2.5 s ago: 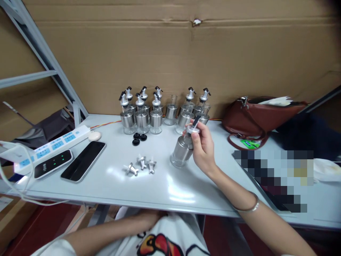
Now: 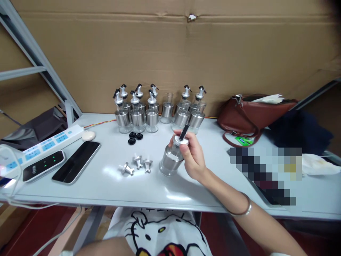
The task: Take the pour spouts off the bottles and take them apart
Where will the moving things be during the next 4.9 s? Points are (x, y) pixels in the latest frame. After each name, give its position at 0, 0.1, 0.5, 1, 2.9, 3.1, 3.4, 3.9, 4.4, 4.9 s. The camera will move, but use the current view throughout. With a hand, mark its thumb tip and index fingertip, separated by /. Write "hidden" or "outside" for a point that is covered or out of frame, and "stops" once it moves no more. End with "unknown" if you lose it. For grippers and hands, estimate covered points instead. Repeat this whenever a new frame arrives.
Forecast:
glass bottle with steel sleeve: (172, 159) (171, 160) (168, 160) (171, 167) hidden hidden (175, 202) (165, 182) (166, 114) (163, 118)
silver pour spout body: (181, 139) (182, 140) (182, 140) (187, 146) hidden (202, 175) (210, 181) (192, 177) (182, 111) (173, 115)
black spout lever: (184, 132) (185, 132) (185, 131) (191, 137) hidden (212, 159) (238, 184) (200, 173) (185, 107) (173, 114)
black ribbed rubber stopper: (177, 146) (179, 147) (178, 146) hidden hidden (194, 188) (190, 174) hidden hidden hidden
right hand: (180, 145)/(174, 135) (180, 145)/(174, 135) (180, 145)/(174, 136) (175, 149)/(175, 146) unknown

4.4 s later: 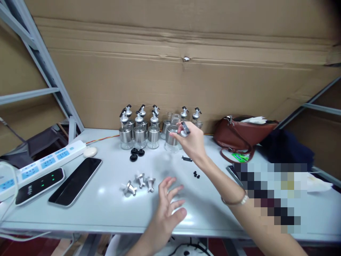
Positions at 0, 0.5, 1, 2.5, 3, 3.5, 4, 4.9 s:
silver pour spout body: (183, 131) (173, 133) (179, 134) (168, 189) (168, 193) (172, 195) (197, 229) (170, 193)
black spout lever: (185, 127) (174, 132) (179, 132) (172, 184) (172, 185) (177, 186) (200, 184) (188, 164)
small black spout tip cap: hidden hidden hidden hidden hidden hidden (200, 214) (170, 180)
black ribbed rubber stopper: hidden hidden hidden hidden (165, 203) (171, 204) (189, 235) (168, 202)
left hand: (184, 206)/(172, 179) (185, 207)/(181, 190) (186, 205)/(180, 189) (166, 187)/(168, 185) (173, 197)/(171, 191) (181, 200)/(178, 203) (207, 242)/(193, 227) (176, 196)/(177, 198)
right hand: (171, 133)/(180, 135) (166, 133)/(169, 135) (171, 135)/(172, 136) (171, 191)/(169, 172) (174, 189)/(167, 177) (180, 189)/(169, 180) (204, 179)/(189, 188) (193, 162)/(190, 163)

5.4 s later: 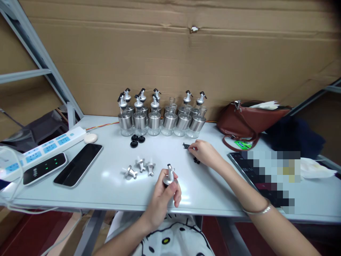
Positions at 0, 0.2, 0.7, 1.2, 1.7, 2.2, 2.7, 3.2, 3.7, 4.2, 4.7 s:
silver pour spout body: (169, 177) (169, 177) (168, 177) (170, 185) (184, 189) (176, 180) (177, 179) (172, 174) (171, 176) (160, 175) (161, 176)
small black spout tip cap: (169, 166) (170, 166) (168, 165) hidden hidden hidden hidden (177, 165) (172, 166) (167, 167) (168, 167)
black ribbed rubber stopper: (166, 186) (166, 185) (165, 188) (163, 192) (167, 189) (172, 187) (175, 187) (169, 181) (171, 186) (158, 185) (159, 186)
left hand: (174, 180)/(175, 181) (174, 179)/(175, 181) (171, 178)/(175, 181) (162, 176)/(172, 202) (187, 200)/(181, 184) (176, 185)/(171, 182) (178, 186)/(175, 182) (173, 180)/(167, 176) (175, 185)/(167, 178) (168, 178)/(161, 171) (167, 180)/(159, 170)
right hand: (192, 148)/(188, 151) (193, 147)/(188, 146) (187, 149)/(183, 149) (179, 178)/(178, 184) (188, 171)/(196, 188) (183, 163)/(183, 182) (182, 162)/(186, 179) (181, 163)/(177, 175) (177, 166)/(169, 165) (186, 162)/(168, 158) (194, 155)/(170, 163)

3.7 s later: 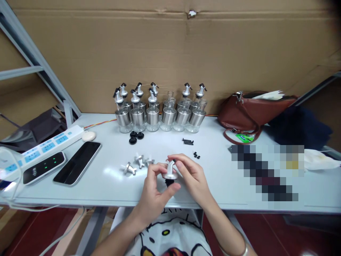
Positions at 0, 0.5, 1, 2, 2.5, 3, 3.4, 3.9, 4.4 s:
silver pour spout body: (170, 171) (159, 171) (160, 172) (165, 172) (169, 171) (166, 173) (166, 171) (165, 168) (176, 182)
small black spout tip cap: (170, 161) (165, 163) (167, 163) (173, 165) (174, 168) (175, 166) (176, 165) hidden hidden
black ribbed rubber stopper: (169, 182) (156, 181) (157, 182) (161, 179) (163, 177) (158, 177) (159, 175) (172, 181) (185, 188)
left hand: (173, 181)/(166, 174) (166, 174)/(159, 167) (166, 176)/(158, 166) (172, 177)/(167, 172) (170, 176)/(171, 173) (173, 184)/(167, 171) (170, 179)/(166, 168) (165, 173)/(165, 171) (167, 177)/(165, 183)
right hand: (176, 161)/(167, 161) (185, 157)/(165, 154) (193, 149)/(168, 158) (175, 166)/(169, 167) (177, 168)/(174, 176) (176, 171)/(173, 180) (175, 169)/(169, 170) (168, 171)/(166, 166) (170, 171)/(174, 189)

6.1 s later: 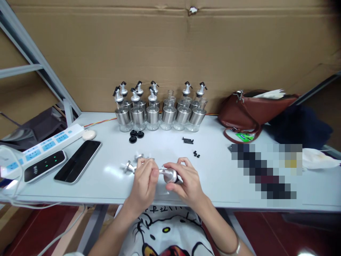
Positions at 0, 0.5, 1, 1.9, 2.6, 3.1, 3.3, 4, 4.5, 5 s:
silver pour spout body: (168, 174) (164, 171) (167, 172) (171, 168) (174, 175) (141, 168) (173, 176) (174, 174) stops
small black spout tip cap: hidden hidden (164, 170) hidden hidden (222, 153) (212, 142) (201, 150) (201, 152) (200, 153)
black ribbed rubber stopper: (176, 178) hidden hidden (163, 171) (170, 184) (133, 170) (169, 182) (169, 181) stops
left hand: (154, 168)/(158, 178) (153, 169)/(155, 174) (168, 183)/(166, 171) (167, 179)/(177, 174) (180, 196)/(178, 172) (135, 168)/(143, 165) (172, 181)/(174, 172) stops
right hand: (166, 191)/(163, 168) (161, 177)/(164, 165) (169, 180)/(161, 165) (179, 165)/(174, 169) (176, 161)/(183, 177) (226, 151)/(217, 160) (212, 144)/(212, 140) (203, 150)/(199, 150) (203, 153)/(200, 153) (202, 154)/(198, 155)

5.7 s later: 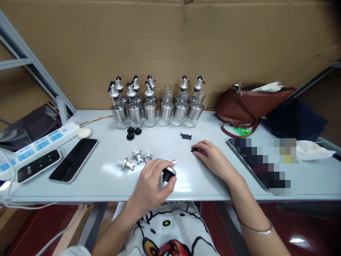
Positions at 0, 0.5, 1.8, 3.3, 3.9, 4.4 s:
silver pour spout body: (172, 169) (172, 169) (173, 168) (179, 172) (166, 177) (187, 175)
black ribbed rubber stopper: (167, 174) (168, 174) (168, 175) (173, 173) (159, 176) (105, 157)
left hand: (172, 175)/(174, 167) (172, 175)/(174, 168) (173, 175)/(175, 168) (178, 181)/(174, 169) (156, 174)/(160, 170) (105, 158)/(116, 154)
right hand: (194, 151)/(190, 148) (192, 152)/(188, 153) (195, 153)/(193, 150) (176, 160)/(184, 181) (170, 177)/(177, 192) (192, 178)/(188, 180)

